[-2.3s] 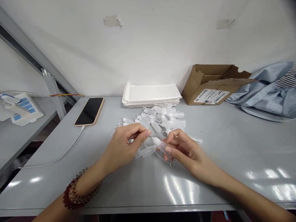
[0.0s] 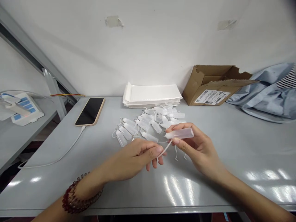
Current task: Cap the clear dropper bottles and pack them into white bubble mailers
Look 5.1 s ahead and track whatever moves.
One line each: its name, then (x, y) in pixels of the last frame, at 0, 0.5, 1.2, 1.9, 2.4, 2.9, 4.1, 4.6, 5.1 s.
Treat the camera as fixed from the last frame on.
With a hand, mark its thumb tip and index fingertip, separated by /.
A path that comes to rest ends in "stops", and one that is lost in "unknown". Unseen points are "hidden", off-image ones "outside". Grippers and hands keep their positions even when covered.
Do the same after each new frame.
clear dropper bottle: (179, 134) (186, 137) (181, 144) (180, 146) (180, 148) (178, 151) (144, 143) stops
left hand: (163, 147)/(166, 164) (153, 132)/(162, 150) (160, 148)/(164, 165) (158, 148)/(161, 166) (159, 150)/(160, 169) (159, 152)/(160, 169) (134, 128)/(127, 138) (152, 134)/(156, 138) (154, 139)/(157, 139)
right hand: (174, 139)/(173, 132) (176, 139)/(178, 136) (178, 147)/(178, 144) (177, 151)/(179, 150) (177, 154)/(179, 155) (174, 155)/(176, 158) (176, 141)/(174, 139) (177, 138)/(177, 130) (176, 139)/(177, 133)

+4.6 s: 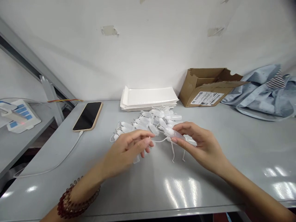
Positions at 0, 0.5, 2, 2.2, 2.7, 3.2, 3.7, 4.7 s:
clear dropper bottle: (176, 135) (174, 137) (166, 153) (166, 152) (166, 151) (169, 151) (138, 149) hidden
clear dropper bottle: hidden hidden hidden hidden hidden hidden (173, 126) (171, 141)
left hand: (149, 137)/(154, 140) (151, 142)/(155, 142) (151, 139)/(151, 149) (152, 141)/(151, 149) (154, 144)/(155, 151) (154, 143)/(154, 151) (135, 129)/(134, 135) (149, 139)/(152, 140)
right hand: (174, 140)/(174, 132) (173, 141)/(174, 135) (161, 160)/(158, 151) (163, 158)/(159, 152) (165, 155)/(160, 152) (164, 155)/(159, 149) (176, 131)/(177, 129) (168, 147)/(166, 136)

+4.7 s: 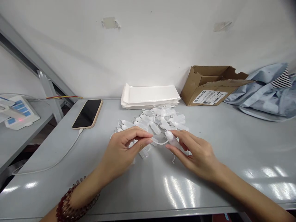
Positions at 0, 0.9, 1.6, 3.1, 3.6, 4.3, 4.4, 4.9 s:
clear dropper bottle: (173, 141) (168, 149) (169, 150) (142, 161) (142, 165) stops
clear dropper bottle: (178, 141) (178, 141) (178, 141) (178, 141) (176, 144) (178, 134) (177, 134) (171, 150)
left hand: (151, 138)/(154, 139) (152, 144)/(155, 144) (152, 145)/(154, 148) (133, 141)/(136, 146) (134, 129)/(136, 133) (157, 155)/(161, 153) (157, 153)/(161, 153) (152, 144)/(157, 146)
right hand: (170, 146)/(168, 136) (165, 155)/(162, 144) (169, 156)/(162, 145) (179, 134)/(175, 130) (177, 147)/(176, 145) (173, 140)/(173, 137) (172, 142)/(173, 137) (169, 156)/(162, 145)

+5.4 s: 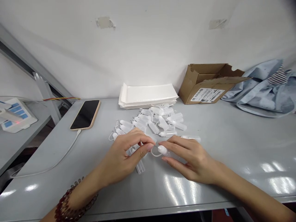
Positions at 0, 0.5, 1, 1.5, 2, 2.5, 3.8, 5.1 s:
clear dropper bottle: (167, 152) (168, 153) (166, 153) (152, 144) (150, 138) stops
clear dropper bottle: (191, 139) (191, 139) (191, 139) (191, 139) (192, 140) (174, 141) (170, 154) (170, 155)
left hand: (151, 146)/(156, 150) (151, 147)/(156, 151) (153, 149)/(157, 153) (139, 139)/(140, 145) (128, 126)/(128, 131) (152, 144)/(158, 154) (153, 145)/(159, 149) (154, 145)/(158, 152)
right hand: (166, 157)/(159, 149) (167, 159)/(160, 152) (164, 158)/(158, 151) (187, 134)/(184, 133) (191, 143)/(189, 142) (168, 147)/(175, 142) (166, 160)/(168, 154) (167, 160)/(167, 155)

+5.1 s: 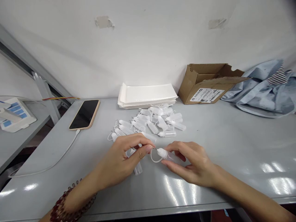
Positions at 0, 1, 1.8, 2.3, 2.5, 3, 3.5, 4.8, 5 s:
clear dropper bottle: (168, 155) (167, 158) (136, 146) stops
clear dropper bottle: (167, 133) (167, 133) (168, 138) (169, 138) (172, 137) (173, 138) (166, 144) stops
left hand: (152, 146)/(157, 153) (152, 150)/(155, 159) (125, 129)/(128, 140) (132, 125)/(134, 136) (145, 144)/(149, 150) (155, 162)/(155, 168) (148, 144)/(149, 152) stops
right hand: (165, 160)/(165, 155) (163, 162)/(164, 158) (170, 141)/(167, 137) (171, 144)/(166, 135) (172, 143)/(170, 135) (171, 142)/(172, 138) (169, 148)/(165, 141) (170, 151)/(164, 144) (170, 151)/(164, 144)

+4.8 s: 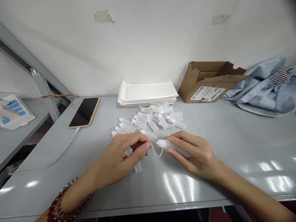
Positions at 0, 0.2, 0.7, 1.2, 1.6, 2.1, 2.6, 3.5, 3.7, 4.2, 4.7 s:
clear dropper bottle: (166, 144) (167, 144) (167, 145) (166, 148) (165, 150) (162, 149) (135, 133) hidden hidden hidden hidden
clear dropper bottle: hidden hidden hidden hidden hidden hidden hidden hidden (138, 123) (167, 135) (172, 139)
left hand: (149, 144)/(150, 153) (149, 144)/(151, 153) (149, 146)/(150, 154) (149, 149)/(149, 158) (150, 150)/(148, 160) (148, 147)/(146, 158) (124, 121)/(119, 131) (109, 112)/(107, 123) (111, 112)/(110, 123) (139, 128)/(146, 120) (149, 140)/(158, 141)
right hand: (170, 149)/(165, 142) (170, 149)/(165, 142) (173, 147)/(169, 140) (172, 149)/(168, 142) (170, 152)/(165, 144) (165, 155)/(160, 146) (165, 144)/(159, 144) (140, 125)/(140, 126) (139, 125)/(144, 129) (165, 128)/(162, 139) (172, 133)/(168, 145)

